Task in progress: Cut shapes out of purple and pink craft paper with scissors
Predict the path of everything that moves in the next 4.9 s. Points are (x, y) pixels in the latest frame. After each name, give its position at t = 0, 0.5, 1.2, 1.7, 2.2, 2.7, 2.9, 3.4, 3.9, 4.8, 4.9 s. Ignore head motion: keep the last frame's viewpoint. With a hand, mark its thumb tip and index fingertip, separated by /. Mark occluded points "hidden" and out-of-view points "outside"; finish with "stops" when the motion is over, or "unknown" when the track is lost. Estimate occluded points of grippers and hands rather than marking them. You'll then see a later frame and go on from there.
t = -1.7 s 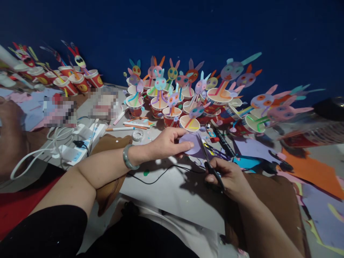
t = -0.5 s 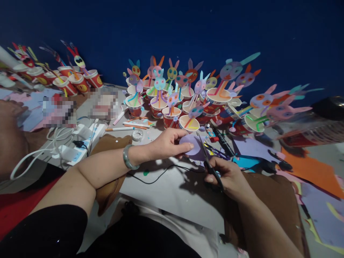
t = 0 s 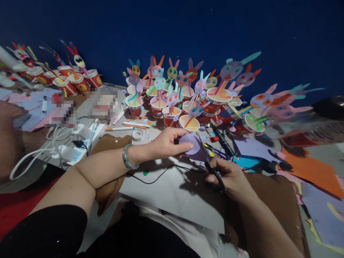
black-handled scissors: (210, 164) (210, 163) (210, 164) (210, 163) (210, 164) (211, 163) (211, 163) (213, 163) (227, 162) (256, 159) (257, 159)
purple paper circle: (189, 144) (189, 143) (189, 144) (189, 141) (189, 143) (189, 142) (189, 141) (188, 141) (188, 142) (160, 164) (158, 166)
left hand: (197, 147)/(189, 147) (197, 146)/(189, 146) (195, 148)/(189, 148) (196, 145)/(188, 145) (196, 147)/(189, 148) (196, 147)/(189, 146) (194, 146)/(189, 146) (194, 145)/(190, 144) (195, 147)/(190, 146) (163, 163)/(162, 154) (162, 158)/(164, 154)

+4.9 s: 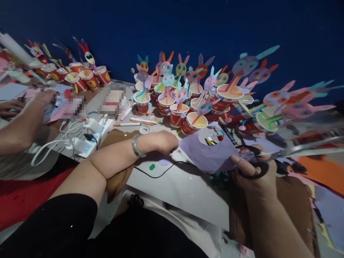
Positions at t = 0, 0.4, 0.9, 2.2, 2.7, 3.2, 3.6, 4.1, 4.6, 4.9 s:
black-handled scissors: (269, 158) (266, 159) (260, 158) (275, 164) (301, 166) (309, 170) (220, 170) (219, 159) (224, 162) (225, 162)
purple paper sheet: (210, 153) (209, 153) (207, 152) (232, 142) (236, 153) (236, 132) (228, 114) (233, 115) (231, 128) (229, 129)
purple paper circle: (164, 162) (159, 158) (152, 154) hidden hidden hidden hidden (152, 142) stops
left hand: (168, 154)/(170, 151) (163, 143)/(165, 147) (159, 151)/(159, 154) (224, 148)/(207, 150) (219, 160)/(209, 158) (221, 139)/(212, 141) (214, 126)/(209, 118) (218, 132)/(212, 124) (221, 145)/(218, 137) (223, 146)/(216, 144)
right hand: (228, 152)/(241, 154) (223, 154)/(239, 153) (221, 154)/(237, 153) (230, 157)/(243, 158) (249, 154)/(266, 163) (266, 158)/(275, 158) (205, 180)/(212, 175) (205, 167)/(206, 166) (210, 166)/(208, 164) (213, 166)/(208, 161)

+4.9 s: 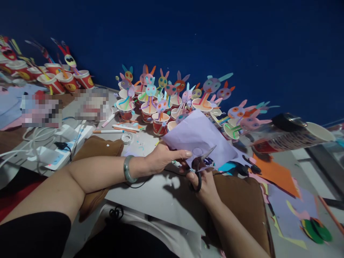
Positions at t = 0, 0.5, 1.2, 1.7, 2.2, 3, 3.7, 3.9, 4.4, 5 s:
left hand: (194, 153)/(190, 151) (195, 153)/(189, 153) (194, 156)/(192, 163) (193, 150)/(189, 154) (194, 151)/(190, 156) (191, 148)/(186, 144) (187, 144)/(184, 141) (187, 142)/(182, 142) (189, 141)/(182, 139) (188, 136)/(181, 136)
right hand: (187, 171)/(184, 166) (188, 171)/(183, 170) (189, 171)/(184, 170) (190, 170)/(188, 178) (191, 170)/(187, 176) (186, 169)/(189, 175) (185, 170)/(190, 177) (185, 169)/(190, 175) (183, 171)/(189, 181) (181, 169)/(188, 177)

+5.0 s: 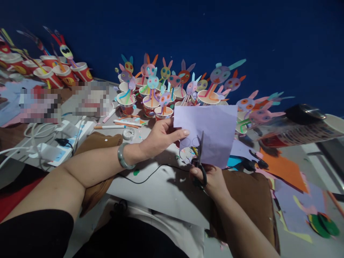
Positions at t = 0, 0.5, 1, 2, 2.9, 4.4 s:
purple paper sheet: (207, 133) (203, 132) (205, 134) (207, 134) (195, 121) (201, 124)
left hand: (195, 131)/(186, 131) (194, 144)/(187, 146) (196, 140)/(189, 143) (197, 140)/(187, 142) (193, 127)/(181, 128) (196, 130)/(183, 131)

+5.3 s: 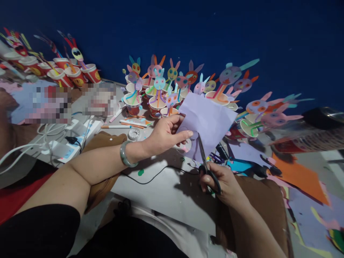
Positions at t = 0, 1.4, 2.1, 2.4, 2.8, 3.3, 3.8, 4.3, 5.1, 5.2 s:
purple paper sheet: (205, 124) (215, 130) (223, 126) (218, 130) (218, 133) (219, 138) (222, 141) stops
left hand: (201, 132)/(189, 128) (200, 138)/(191, 128) (206, 146)/(195, 139) (204, 135)/(194, 142) (200, 139)/(194, 140) (201, 137)/(190, 141) (200, 139)/(188, 142) stops
right hand: (200, 174)/(206, 181) (203, 176)/(209, 181) (198, 172)/(203, 177) (194, 173)/(199, 180) (195, 174)/(201, 178) (196, 174)/(202, 178) (195, 174)/(200, 177) (197, 175)/(199, 176) (198, 175)/(202, 180) (198, 175)/(203, 181)

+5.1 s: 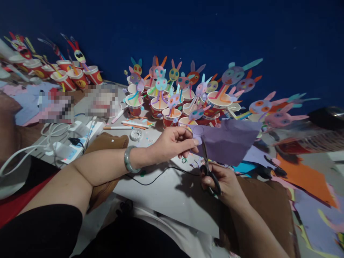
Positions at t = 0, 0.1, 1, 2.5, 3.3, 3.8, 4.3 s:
purple paper sheet: (227, 141) (228, 141) (231, 150) (233, 158) (234, 160) (234, 163) (227, 158)
left hand: (204, 141)/(192, 144) (204, 141)/(192, 143) (208, 144)/(194, 145) (212, 147)/(196, 148) (212, 150)/(196, 149) (211, 150)/(196, 149) (207, 144)/(194, 143)

